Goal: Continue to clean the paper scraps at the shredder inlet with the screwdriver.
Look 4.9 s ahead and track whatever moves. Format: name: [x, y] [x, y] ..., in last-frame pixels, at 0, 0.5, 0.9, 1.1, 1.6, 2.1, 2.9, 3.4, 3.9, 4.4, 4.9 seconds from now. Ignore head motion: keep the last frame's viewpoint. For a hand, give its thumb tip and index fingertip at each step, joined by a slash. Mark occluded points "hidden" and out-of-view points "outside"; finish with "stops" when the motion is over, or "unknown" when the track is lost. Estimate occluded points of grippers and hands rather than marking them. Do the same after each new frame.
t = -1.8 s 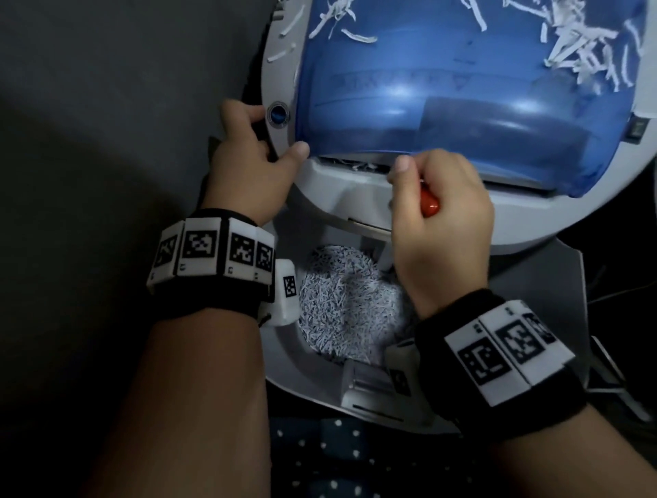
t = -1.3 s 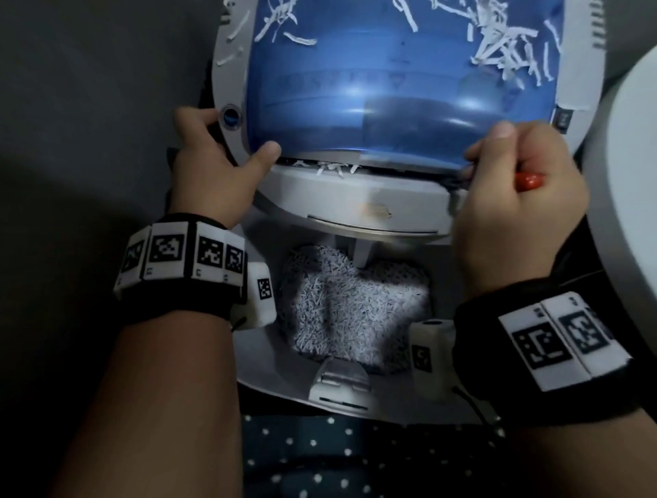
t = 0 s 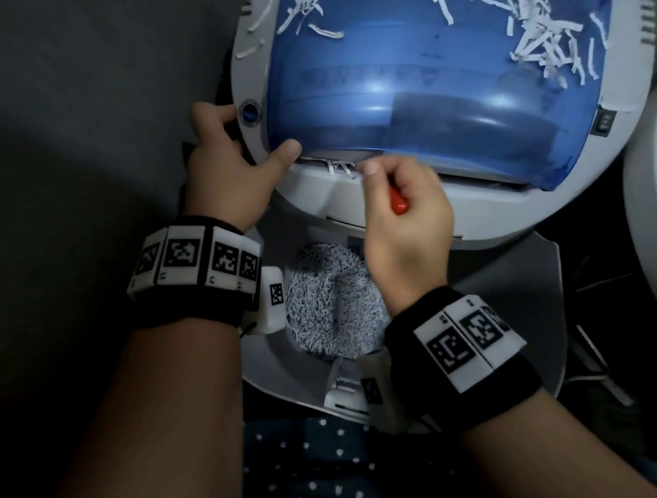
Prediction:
red-handled screwdriver: [395, 199] [418, 186] [398, 189] [418, 185] [411, 181] [382, 190] [424, 174] [387, 188] [363, 190] [376, 183] [373, 202]
left hand: [296, 141]/[239, 117] [297, 141]/[241, 117] [297, 140]/[238, 117] [296, 141]/[239, 118] [293, 141]/[236, 118] [285, 140]/[235, 117] [287, 128]/[238, 115] [256, 112]/[237, 114] [247, 114]/[236, 112] [259, 125]/[234, 115] [305, 152]/[241, 117]
right hand: [374, 159]/[361, 172] [387, 137]/[368, 166] [369, 140]/[353, 170] [390, 133]/[366, 163] [376, 137]/[356, 170] [351, 143]/[342, 172] [399, 128]/[378, 179] [369, 142]/[358, 177] [324, 136]/[319, 177] [356, 140]/[354, 183] [347, 156]/[343, 200]

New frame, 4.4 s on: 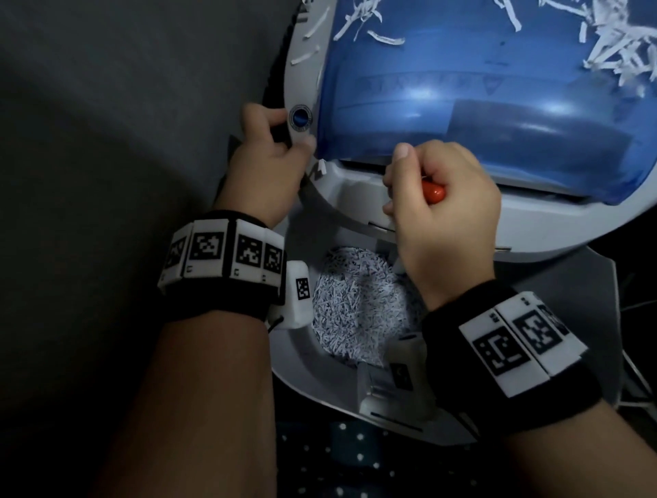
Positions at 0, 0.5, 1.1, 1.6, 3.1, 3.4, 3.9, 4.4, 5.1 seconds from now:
red-handled screwdriver: [429, 191] [426, 211] [371, 232] [368, 233] [438, 199] [430, 206] [421, 230] [548, 220] [435, 197]
translucent blue shredder cover: [491, 92] [491, 92] [483, 82] [485, 80] [496, 86] stops
left hand: [308, 130]/[284, 119] [354, 158]/[291, 122] [338, 153]/[285, 123] [344, 148]/[285, 121] [315, 162]/[280, 120] [335, 159]/[285, 120] [344, 152]/[287, 118] [353, 169]/[297, 119] [347, 190]/[326, 106]
right hand: [412, 148]/[404, 191] [403, 164]/[393, 207] [346, 207]/[347, 221] [345, 217]/[340, 225] [413, 180]/[404, 179] [408, 188]/[399, 185] [405, 211]/[386, 208] [535, 206]/[516, 190] [408, 174]/[408, 170]

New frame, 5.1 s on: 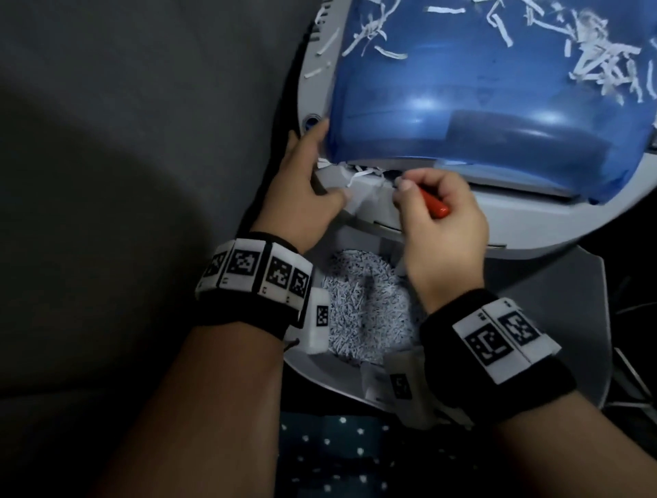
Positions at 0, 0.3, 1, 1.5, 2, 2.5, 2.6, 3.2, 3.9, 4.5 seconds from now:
red-handled screwdriver: [427, 199] [420, 202] [391, 206] [419, 209] [400, 210] [419, 209] [463, 203] [449, 208] [455, 201] [606, 230]
left hand: [348, 194]/[329, 118] [347, 195]/[328, 120] [342, 206]/[329, 123] [338, 203]/[333, 115] [343, 180]/[333, 114] [346, 171]/[324, 115] [346, 168]/[322, 114] [356, 185]/[294, 113] [351, 190]/[315, 108] [361, 176]/[321, 109]
right hand: [403, 179]/[402, 175] [402, 183]/[396, 179] [373, 190]/[366, 183] [405, 195]/[395, 191] [385, 194]/[376, 189] [404, 193]/[393, 188] [451, 186]/[435, 184] [429, 183]/[416, 182] [445, 185]/[430, 186] [587, 206]/[560, 210]

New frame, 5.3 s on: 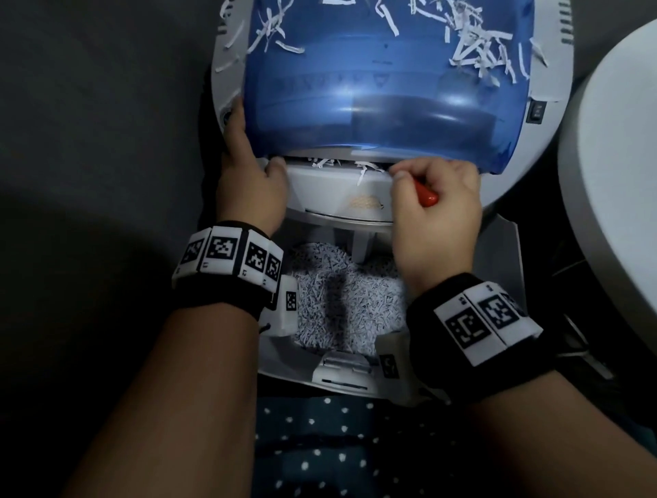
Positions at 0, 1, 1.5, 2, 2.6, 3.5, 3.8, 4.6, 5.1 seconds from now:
red-handled screwdriver: [422, 192] [375, 181] [367, 178] [402, 166] [332, 186] [377, 181] [354, 184] [415, 167] [378, 170]
left hand: [273, 160]/[236, 100] [275, 157]/[235, 93] [275, 156]/[234, 94] [274, 158]/[240, 89] stops
right hand: [405, 175]/[394, 168] [347, 158]/[336, 154] [338, 152]/[331, 152] [374, 123]/[352, 157] [310, 165]/[304, 172] [353, 158]/[350, 173] [326, 156]/[324, 183] [386, 121]/[365, 161] [351, 124]/[343, 171]

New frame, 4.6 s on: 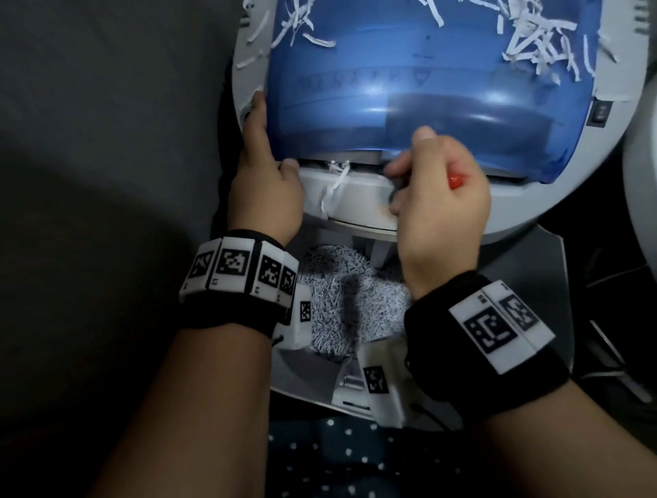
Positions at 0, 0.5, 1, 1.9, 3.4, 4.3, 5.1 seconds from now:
red-handled screwdriver: [453, 181] [410, 183] [410, 188] [363, 200] [543, 199] [430, 204] [419, 209]
left hand: [289, 163]/[257, 93] [289, 163]/[256, 91] [288, 164]/[255, 91] [292, 163]/[258, 92] [302, 165]/[245, 91] [298, 167]/[240, 94] [287, 159]/[245, 89]
right hand: [421, 127]/[396, 172] [382, 131]/[370, 183] [371, 145]/[352, 183] [333, 165]/[327, 191] [533, 140]/[498, 197] [403, 173]/[408, 182] [387, 178]/[383, 191]

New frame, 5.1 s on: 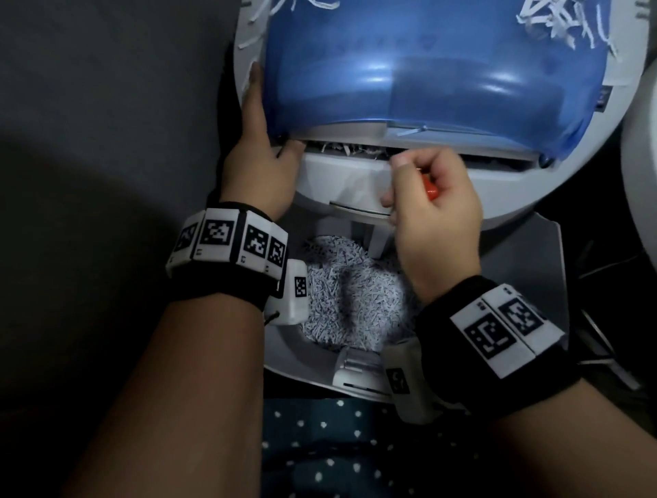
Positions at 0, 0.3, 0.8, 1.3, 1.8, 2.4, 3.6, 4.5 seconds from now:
red-handled screwdriver: [428, 186] [418, 188] [468, 176] [380, 186] [423, 169] [392, 179] [369, 181] [484, 177]
right hand: [396, 155]/[392, 167] [384, 152]/[381, 161] [430, 138]/[405, 160] [353, 154]/[337, 169] [391, 130]/[379, 167] [363, 148]/[351, 171] [338, 152]/[328, 173] [464, 138]/[437, 159]

